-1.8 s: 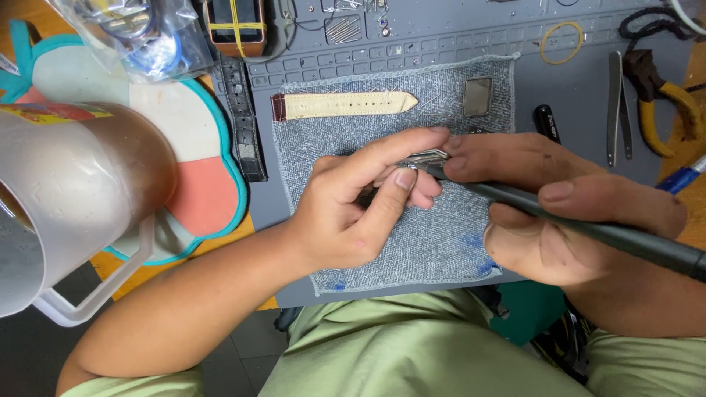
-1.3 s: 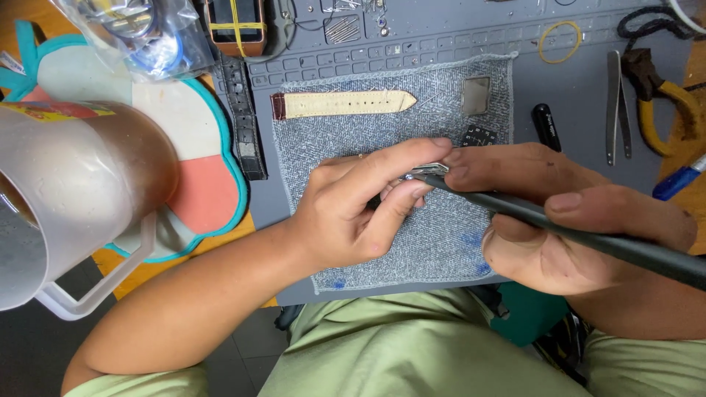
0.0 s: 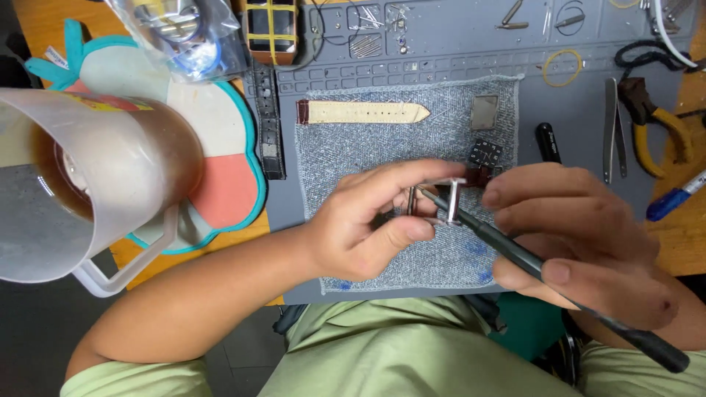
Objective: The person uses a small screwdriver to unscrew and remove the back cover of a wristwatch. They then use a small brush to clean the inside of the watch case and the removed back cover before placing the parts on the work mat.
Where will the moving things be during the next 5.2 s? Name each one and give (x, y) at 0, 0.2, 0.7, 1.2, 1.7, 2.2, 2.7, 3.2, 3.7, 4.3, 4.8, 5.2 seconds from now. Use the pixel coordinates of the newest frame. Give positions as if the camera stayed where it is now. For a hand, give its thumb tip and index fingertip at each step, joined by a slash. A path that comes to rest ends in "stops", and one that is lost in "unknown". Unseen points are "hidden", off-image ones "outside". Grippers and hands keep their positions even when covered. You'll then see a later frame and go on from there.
rectangular silver watch case: (435, 201) (427, 205) (426, 191) (424, 186) (425, 188) (425, 191) (427, 191) (426, 192) (425, 188) (424, 173) (381, 174) (372, 168)
dark gray precision screwdriver: (552, 278) (540, 270) (534, 257) (533, 250) (542, 249) (542, 240) (550, 239) (548, 240) (547, 244) (539, 215) (478, 206) (473, 206)
left hand: (425, 226)/(448, 167) (428, 232)/(437, 173) (429, 213)/(438, 157) (422, 209)/(441, 148) (432, 213)/(447, 149) (437, 221)/(446, 154) (434, 223)/(445, 156) (435, 220)/(446, 154) (430, 213)/(449, 158) (420, 183)/(424, 168) (373, 173)/(358, 192) (365, 169)/(347, 188)
right hand: (503, 275)/(540, 263) (502, 290)/(527, 272) (504, 281)/(514, 255) (486, 267)/(512, 235) (497, 262)/(527, 241) (507, 265)/(518, 235) (548, 232)/(501, 192) (548, 240)/(507, 191) (547, 256)/(524, 223) (490, 210)/(498, 191) (457, 222)/(445, 192) (443, 219)/(438, 192)

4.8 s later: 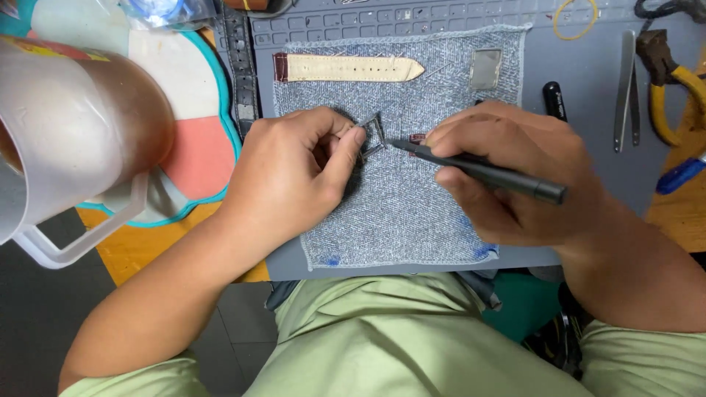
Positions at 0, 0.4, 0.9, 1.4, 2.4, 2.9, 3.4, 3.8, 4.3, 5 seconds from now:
rectangular silver watch case: (368, 136) (359, 128) (361, 129) (366, 134) (365, 130) (343, 120) (346, 126) (365, 141) (389, 176) (393, 166)
dark gray precision screwdriver: (477, 168) (471, 169) (459, 176) (452, 175) (456, 174) (474, 156) (522, 127) (551, 97) (492, 102) (515, 111)
left hand: (360, 134)/(342, 156) (351, 130)/(331, 152) (355, 132)/(332, 154) (364, 139)/(344, 157) (361, 141)/(341, 158) (326, 121)/(311, 141) (332, 126)/(312, 144) (345, 148)/(354, 140) (365, 187)/(374, 175) (385, 200)/(371, 138)
right hand: (451, 186)/(439, 152) (437, 186)/(432, 154) (426, 192)/(424, 154) (419, 185)/(417, 157) (429, 186)/(419, 154) (429, 167)/(432, 139) (467, 120)/(476, 115) (509, 122)/(494, 104) (430, 193)/(454, 149) (436, 202)/(460, 173)

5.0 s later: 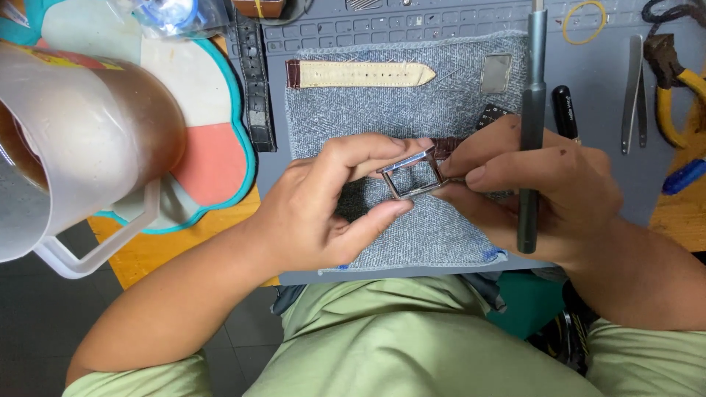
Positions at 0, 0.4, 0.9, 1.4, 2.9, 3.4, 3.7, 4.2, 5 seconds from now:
rectangular silver watch case: (413, 174) (406, 158) (396, 145) (397, 146) (399, 146) (399, 147) (389, 134) (397, 146) (399, 152)
dark gray precision screwdriver: (533, 121) (550, 134) (511, 195) (502, 203) (494, 201) (496, 210) (514, 204) (497, 209) (517, 196)
left hand: (406, 207)/(394, 149) (386, 184)/(393, 135) (379, 171)/(382, 124) (378, 172)/(384, 124) (379, 170)/(389, 123) (377, 170)/(391, 124) (373, 161)/(380, 114) (376, 164)/(393, 124) (379, 178)/(394, 127)
right hand: (453, 209)/(480, 182) (557, 221)/(533, 137) (524, 229)/(486, 165) (509, 217)/(477, 185) (491, 221)/(460, 192) (487, 215)/(455, 197) (514, 210)/(478, 185) (490, 219)/(458, 199) (525, 185)/(467, 179)

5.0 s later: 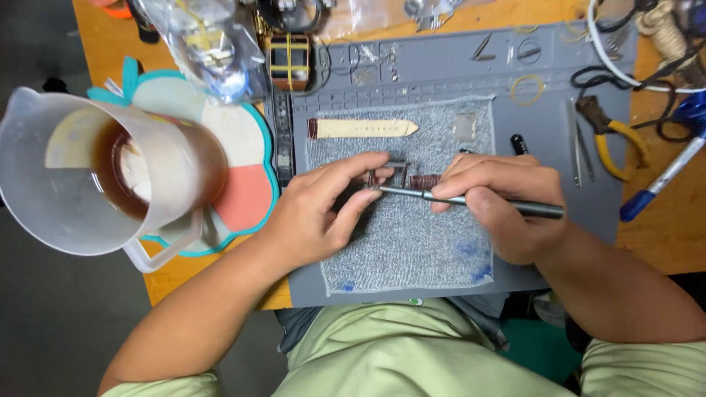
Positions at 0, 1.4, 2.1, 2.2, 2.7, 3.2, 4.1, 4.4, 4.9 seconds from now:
rectangular silver watch case: (387, 175) (377, 175) (380, 175) (383, 177) (390, 197) (390, 192) (389, 182) (393, 197) (391, 195)
dark gray precision screwdriver: (469, 201) (495, 158) (484, 156) (484, 159) (473, 163) (476, 156) (559, 143) (581, 137) (677, 114)
left hand: (373, 194)/(383, 158) (367, 187)/(375, 155) (372, 197)/(375, 155) (374, 199)/(379, 159) (378, 210)/(388, 177) (382, 215)/(385, 177) (377, 186)/(368, 177) (390, 198)/(399, 188) (389, 189)/(390, 180)
right hand: (471, 191)/(436, 192) (508, 156)/(470, 149) (453, 167)/(454, 151) (454, 164)/(453, 151) (448, 171)/(440, 160) (449, 164)/(445, 150) (528, 138)/(525, 110) (548, 140)/(516, 124) (653, 109)/(603, 91)

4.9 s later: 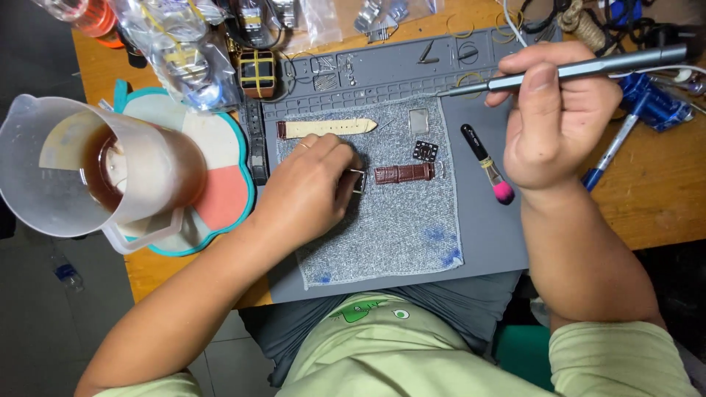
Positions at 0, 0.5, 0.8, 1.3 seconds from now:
dark gray precision screwdriver: (563, 73) (579, 71) (572, 62) (496, 109)
left hand: (353, 176)/(353, 167) (362, 203)/(377, 159) (400, 166)/(415, 158) (396, 161)/(419, 152)
right hand: (538, 68)/(509, 64) (557, 65)/(519, 61) (563, 37)/(573, 57) (494, 139)/(513, 111)

